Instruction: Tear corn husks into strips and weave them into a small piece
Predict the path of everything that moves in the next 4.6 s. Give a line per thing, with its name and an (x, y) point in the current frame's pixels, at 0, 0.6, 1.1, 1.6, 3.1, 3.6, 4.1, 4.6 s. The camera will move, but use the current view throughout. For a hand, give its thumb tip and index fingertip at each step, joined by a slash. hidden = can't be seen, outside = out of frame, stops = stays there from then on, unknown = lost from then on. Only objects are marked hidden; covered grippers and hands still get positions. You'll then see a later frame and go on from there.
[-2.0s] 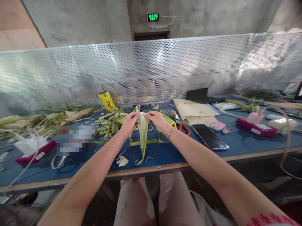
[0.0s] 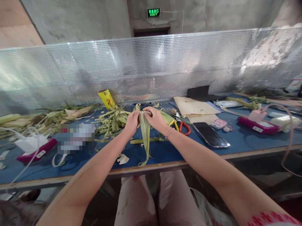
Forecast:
long pale green corn husk: (145, 131) (144, 130) (144, 132) (148, 133) (142, 130) (142, 133) (142, 134) (139, 136)
left hand: (140, 109)/(141, 115) (143, 114)/(142, 116) (142, 116)/(144, 118) (143, 116)/(144, 119) (142, 114)/(141, 117) (142, 116)/(144, 117) stops
right hand: (145, 114)/(143, 113) (146, 113)/(145, 115) (146, 116)/(143, 119) (145, 117)/(143, 119) (145, 115)/(144, 115) (147, 116)/(145, 118) stops

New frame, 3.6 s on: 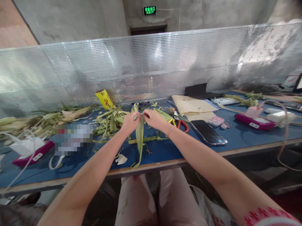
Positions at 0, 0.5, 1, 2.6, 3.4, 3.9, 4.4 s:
long pale green corn husk: (140, 133) (140, 134) (138, 136) (144, 130) (145, 128) (142, 118) (148, 127)
left hand: (140, 116)/(142, 117) (140, 116)/(141, 117) (141, 117)/(142, 119) (138, 113)/(139, 116) (139, 112)/(140, 115) (132, 107)/(132, 111) (140, 110)/(139, 115)
right hand: (144, 116)/(143, 118) (144, 115)/(144, 119) (143, 116)/(145, 118) (140, 115)/(145, 119) (144, 120)/(148, 122) (148, 117)/(153, 119) (142, 114)/(146, 118)

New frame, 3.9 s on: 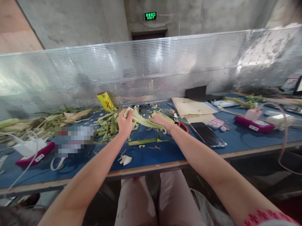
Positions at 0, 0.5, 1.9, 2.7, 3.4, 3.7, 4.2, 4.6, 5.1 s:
long pale green corn husk: (142, 121) (148, 129) (146, 132) (135, 124) (142, 125) (138, 120) (140, 116) (138, 117) (133, 118)
left hand: (132, 109)/(132, 114) (140, 113)/(140, 117) (141, 114)/(140, 119) (127, 113)/(126, 116) (146, 119)/(145, 119) (141, 116)/(139, 117) (140, 117)/(140, 116) unknown
right hand: (148, 119)/(153, 121) (142, 116)/(146, 120) (142, 115)/(145, 120) (141, 119)/(135, 122) (147, 108)/(145, 112) (150, 106)/(152, 110) (142, 116)/(144, 118) (142, 119)/(140, 121) (138, 126)/(136, 128)

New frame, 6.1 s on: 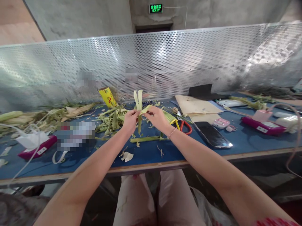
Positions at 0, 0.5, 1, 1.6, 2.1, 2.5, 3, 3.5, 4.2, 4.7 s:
long pale green corn husk: (140, 112) (138, 112) (145, 112) (143, 112) (148, 112) (150, 109) (135, 109) (123, 103) (129, 106) (130, 107)
left hand: (143, 111)/(140, 114) (139, 109)/(137, 112) (144, 112)/(144, 115) (143, 111)/(141, 115) (147, 111)/(148, 113) (151, 116)/(149, 117) (136, 110)/(137, 111) (125, 107)/(128, 105) (129, 109)/(131, 110) (130, 109)/(132, 111)
right hand: (143, 113)/(141, 115) (148, 109)/(147, 108) (142, 113)/(145, 110) (144, 112)/(144, 111) (147, 108)/(149, 108) (147, 111)/(149, 111) (164, 107)/(160, 107) (153, 119)/(152, 118) (153, 117)/(151, 118) (170, 111)/(166, 107)

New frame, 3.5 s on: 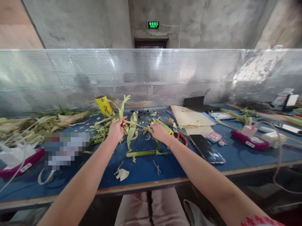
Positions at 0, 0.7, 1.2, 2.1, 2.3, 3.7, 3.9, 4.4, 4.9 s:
long pale green corn husk: (122, 116) (127, 118) (129, 119) (128, 119) (139, 114) (144, 119) (146, 118) (148, 123) (149, 121)
left hand: (123, 119)/(126, 117) (128, 121)/(129, 122) (129, 121)/(130, 123) (130, 119)/(131, 122) (140, 117)/(140, 121) (142, 124)/(143, 126) (144, 124)/(143, 127) (148, 127)/(150, 130) (145, 123)/(146, 127)
right hand: (151, 131)/(150, 129) (151, 129)/(149, 130) (168, 122)/(164, 118) (166, 126)/(164, 128) (160, 120)/(158, 122) (147, 127)/(144, 130) (148, 124)/(144, 125) (149, 123)/(148, 125) (161, 113)/(162, 109)

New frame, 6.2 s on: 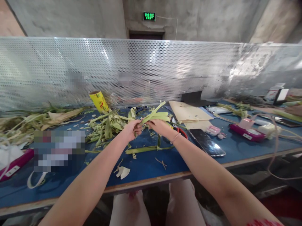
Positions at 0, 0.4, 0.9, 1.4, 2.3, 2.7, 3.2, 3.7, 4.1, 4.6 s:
left hand: (143, 121)/(139, 123) (146, 119)/(142, 122) (143, 117)/(142, 121) (145, 117)/(142, 123) (146, 119)/(144, 123) (146, 120)/(146, 120) (147, 122)/(147, 122) (145, 121)/(144, 122) (144, 119)/(143, 120) (146, 120)/(145, 122)
right hand: (147, 122)/(145, 126) (148, 120)/(146, 122) (146, 122)/(144, 121) (144, 124)/(143, 121) (147, 121)/(147, 122) (148, 120)/(148, 122) (149, 120)/(149, 121) (148, 120)/(147, 122) stops

